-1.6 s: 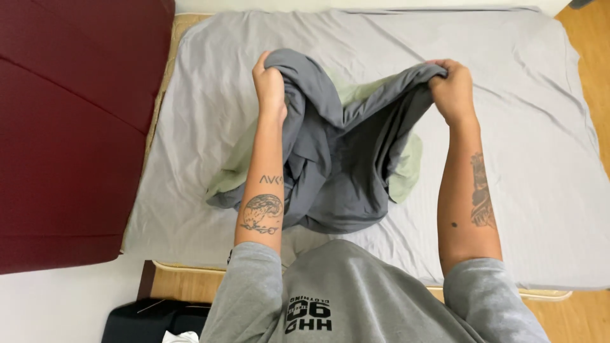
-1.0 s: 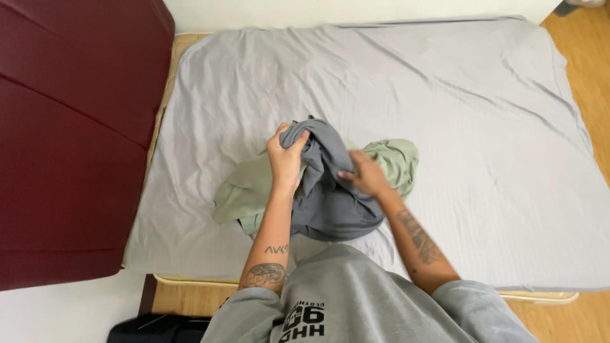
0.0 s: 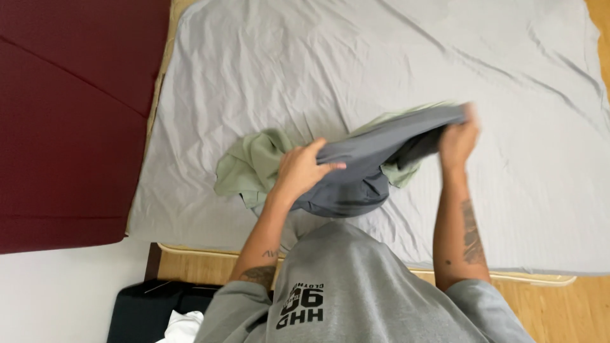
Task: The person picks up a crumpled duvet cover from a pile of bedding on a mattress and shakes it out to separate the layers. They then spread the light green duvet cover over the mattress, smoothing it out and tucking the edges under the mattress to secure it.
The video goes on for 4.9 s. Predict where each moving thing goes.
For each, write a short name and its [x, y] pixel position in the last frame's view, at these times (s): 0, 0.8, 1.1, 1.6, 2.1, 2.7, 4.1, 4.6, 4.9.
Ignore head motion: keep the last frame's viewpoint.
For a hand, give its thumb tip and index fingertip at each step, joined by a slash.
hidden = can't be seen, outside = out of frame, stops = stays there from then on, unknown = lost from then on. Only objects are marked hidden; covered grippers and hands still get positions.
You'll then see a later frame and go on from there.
light green and dark gray duvet cover: [343, 167] [325, 164] [329, 164] [349, 133] [367, 89] [367, 106] [372, 106] [370, 97] [326, 119]
left hand: [340, 164]/[327, 147] [368, 147]/[355, 138] [378, 133]/[352, 109] [309, 119]/[303, 105] [315, 51]/[310, 17] [372, 112]/[349, 90] [346, 137]/[324, 116] [297, 131]/[282, 122] [221, 108]/[214, 101]
right hand: [459, 119]/[455, 109] [351, 171]/[357, 126] [356, 118]/[362, 103] [431, 44]/[429, 34] [412, 31]/[428, 4] [387, 50]/[397, 30] [385, 88]/[415, 52] [385, 83]/[411, 58] [390, 79]/[413, 59]

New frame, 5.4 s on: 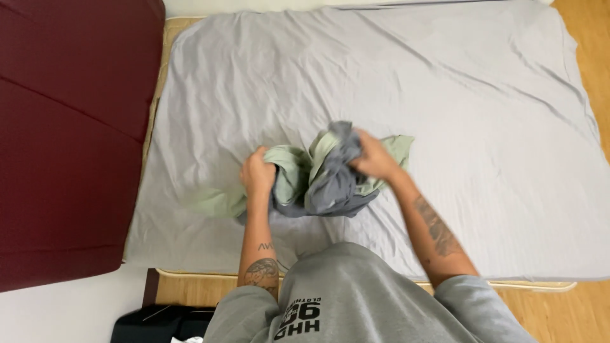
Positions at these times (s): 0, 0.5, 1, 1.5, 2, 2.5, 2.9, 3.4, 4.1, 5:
light green and dark gray duvet cover: [319, 179] [381, 115] [369, 131] [368, 144] [372, 140] [373, 144] [366, 146] [369, 146] [362, 146] [358, 148]
left hand: [264, 161]/[270, 151] [321, 135]/[319, 136] [308, 94]/[321, 95] [313, 110]/[298, 96] [353, 167]/[359, 140] [319, 164]/[316, 155] [298, 189]/[294, 165] [326, 155]/[325, 147] [286, 149]/[285, 144] [230, 147]/[216, 141]
right hand: [348, 153]/[352, 129] [365, 133]/[366, 129] [340, 150]/[337, 144] [348, 126]/[349, 118] [356, 154]/[359, 148] [347, 190]/[355, 183] [377, 165]/[370, 152] [326, 185]/[335, 156] [352, 158]/[348, 155] [374, 163]/[363, 148]

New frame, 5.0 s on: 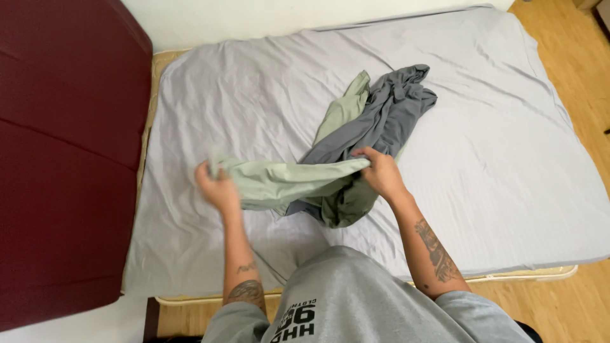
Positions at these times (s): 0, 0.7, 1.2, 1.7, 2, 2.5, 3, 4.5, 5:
light green and dark gray duvet cover: [345, 154] [350, 150] [341, 155] [349, 157] [349, 156] [318, 171] [294, 184] [333, 200] [324, 191]
left hand: [222, 167]/[208, 162] [326, 207]/[325, 207] [281, 171]/[284, 172] [312, 206]/[313, 196] [288, 192]/[290, 179] [180, 195]/[178, 189] [90, 224]/[79, 211] [358, 232]/[350, 220] [276, 199]/[276, 205]
right hand: [362, 168]/[351, 154] [328, 220]/[328, 203] [373, 146]/[367, 143] [313, 210]/[310, 198] [341, 192]/[337, 179] [462, 137]/[461, 135] [424, 168]/[410, 149] [364, 212]/[345, 199] [381, 213]/[375, 199]

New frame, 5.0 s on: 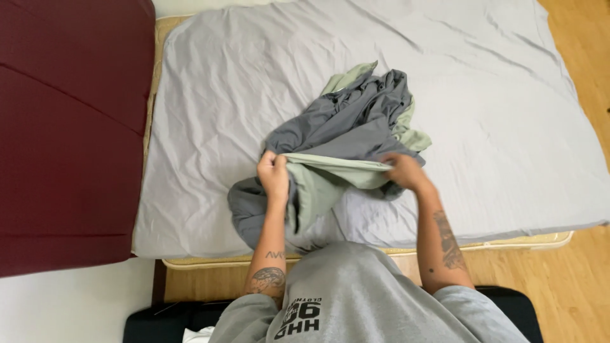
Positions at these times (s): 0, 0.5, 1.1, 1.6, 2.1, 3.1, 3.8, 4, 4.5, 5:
left hand: [282, 159]/[282, 165] [341, 165]/[339, 152] [338, 149]/[335, 158] [335, 155]/[329, 169] [331, 155]/[325, 168] [354, 163]/[353, 163] [327, 142]/[329, 152] [329, 140]/[330, 150] [362, 153]/[349, 139] [345, 143]/[347, 136]
right hand: [384, 175]/[378, 163] [422, 108]/[414, 92] [367, 147]/[358, 136] [426, 136]/[416, 122] [449, 118]/[442, 105] [358, 138]/[351, 134] [386, 109]/[388, 119] [386, 103]/[380, 106] [357, 120]/[356, 115] [365, 125]/[364, 118]

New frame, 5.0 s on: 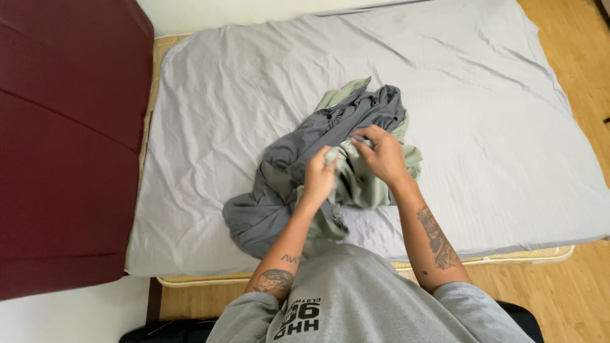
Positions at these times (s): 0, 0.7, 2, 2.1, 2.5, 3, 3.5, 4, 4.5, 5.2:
light green and dark gray duvet cover: [324, 164] [324, 166] [323, 163] [322, 163] [321, 165] [305, 165] [319, 167] [320, 167] [307, 170] [320, 169]
left hand: [336, 159]/[338, 152] [342, 149]/[346, 146] [363, 163]/[348, 137] [363, 161]/[351, 140] [322, 142]/[328, 142] [224, 138]/[231, 146] [354, 169]/[343, 139] [278, 128]/[282, 129] [153, 143]/[156, 143] [350, 151]/[346, 141]
right hand: [355, 142]/[354, 134] [335, 168]/[333, 144] [328, 140]/[329, 130] [324, 146]/[328, 132] [332, 163]/[331, 142] [390, 134]/[386, 131] [343, 161]/[339, 154] [359, 163]/[360, 155] [416, 163]/[414, 154] [351, 152]/[348, 136]

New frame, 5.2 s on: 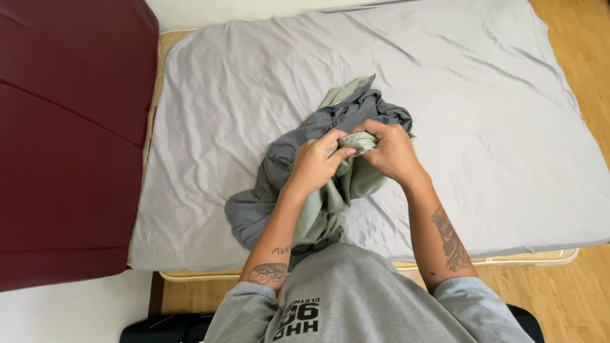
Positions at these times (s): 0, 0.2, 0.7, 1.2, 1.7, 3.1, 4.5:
light green and dark gray duvet cover: [322, 167] [322, 165] [320, 161] [335, 163] [327, 179] [282, 186] [288, 199]
left hand: [352, 149]/[348, 139] [342, 142]/[339, 141] [264, 121]/[266, 128] [240, 116]/[243, 121] [258, 158]/[257, 163] [227, 228]/[208, 229] [219, 245]/[220, 250]
right hand: [353, 150]/[350, 134] [351, 150]/[353, 135] [397, 143]/[404, 127] [418, 126]/[420, 109] [379, 146]/[389, 127] [233, 97]/[230, 89] [209, 250]/[202, 244]

